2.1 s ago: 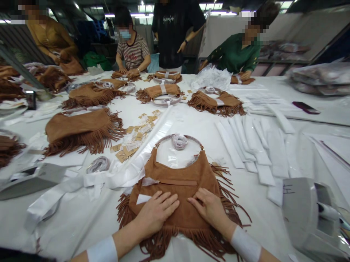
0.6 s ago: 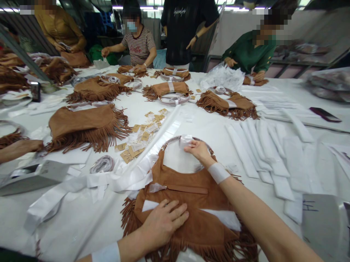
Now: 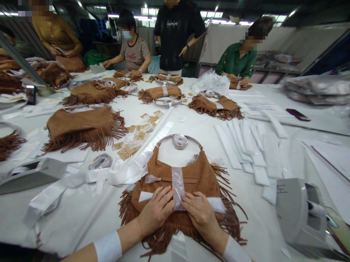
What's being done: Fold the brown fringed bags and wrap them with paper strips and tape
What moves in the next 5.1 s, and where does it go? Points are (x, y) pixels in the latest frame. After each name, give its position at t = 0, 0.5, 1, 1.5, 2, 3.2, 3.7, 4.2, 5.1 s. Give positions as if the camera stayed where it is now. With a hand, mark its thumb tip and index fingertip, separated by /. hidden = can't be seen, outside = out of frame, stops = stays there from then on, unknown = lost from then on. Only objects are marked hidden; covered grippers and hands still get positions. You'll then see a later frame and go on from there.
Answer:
brown fringed bag: (178, 194) (180, 193) (178, 193) (178, 202) (178, 201) (179, 204) (180, 198) (179, 195) (178, 198)
translucent white paper strip: (178, 188) (179, 188) (179, 190) (178, 197) (178, 201) (180, 205) (180, 198) (178, 187) (179, 184)
left hand: (169, 207)/(178, 202) (172, 214)/(183, 208) (166, 221)/(181, 213) (175, 229)/(182, 213) (172, 229)/(181, 215) (179, 227)/(178, 204) (177, 210)/(174, 191) (179, 215)/(187, 202) (195, 229)/(188, 197)
right hand: (188, 206)/(180, 204) (184, 195)/(178, 183) (175, 193)/(174, 175) outside outside (191, 216)/(183, 211) (179, 186)/(179, 188) (178, 183)/(181, 188) (191, 181)/(183, 171)

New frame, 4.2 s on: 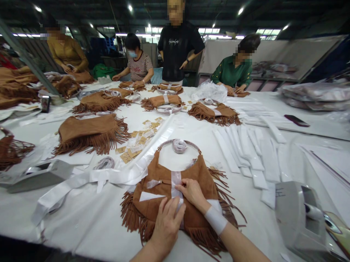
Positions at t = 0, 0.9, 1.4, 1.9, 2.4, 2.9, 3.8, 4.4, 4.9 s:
phone in green case: (338, 231) (338, 231) (347, 245) outside outside outside hidden hidden hidden
piece of clear tape: hidden hidden hidden hidden outside (254, 225) (174, 171) (176, 169) hidden
left hand: (177, 214)/(184, 202) (193, 230)/(185, 198) (191, 234)/(186, 204) (191, 235)/(185, 204) (191, 235)/(185, 204) (192, 229)/(186, 198) stops
right hand: (177, 184)/(180, 189) (188, 183)/(182, 172) outside outside/(349, 260) outside unknown

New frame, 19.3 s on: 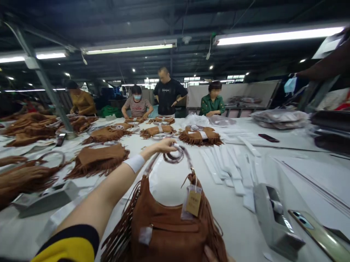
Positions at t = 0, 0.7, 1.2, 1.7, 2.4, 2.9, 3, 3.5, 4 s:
brown fringed bag: (172, 229) (186, 214) (180, 206) (182, 212) (180, 199) (179, 196) (178, 196) (176, 192) (172, 196)
tan tag in plastic sleeve: (193, 202) (186, 178) (184, 168) (200, 158) (201, 165) stops
left hand: (175, 150)/(177, 148) (182, 158)/(181, 157) (180, 157)/(180, 155) (179, 156)/(179, 154) (142, 219)/(140, 204) (141, 204)/(137, 192) (146, 212)/(138, 197) (154, 238)/(158, 241) (167, 211)/(166, 206)

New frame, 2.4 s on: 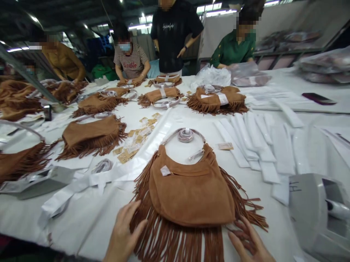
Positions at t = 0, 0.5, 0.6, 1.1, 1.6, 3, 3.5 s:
brown fringed bag: (190, 191) (189, 189) (187, 188) (185, 180) (180, 185) (184, 190) (185, 154)
left hand: (142, 215)/(139, 199) (141, 197)/(135, 182) (147, 207)/(136, 190) (159, 231)/(163, 233) (173, 209)/(172, 202) (168, 187)/(171, 187) unknown

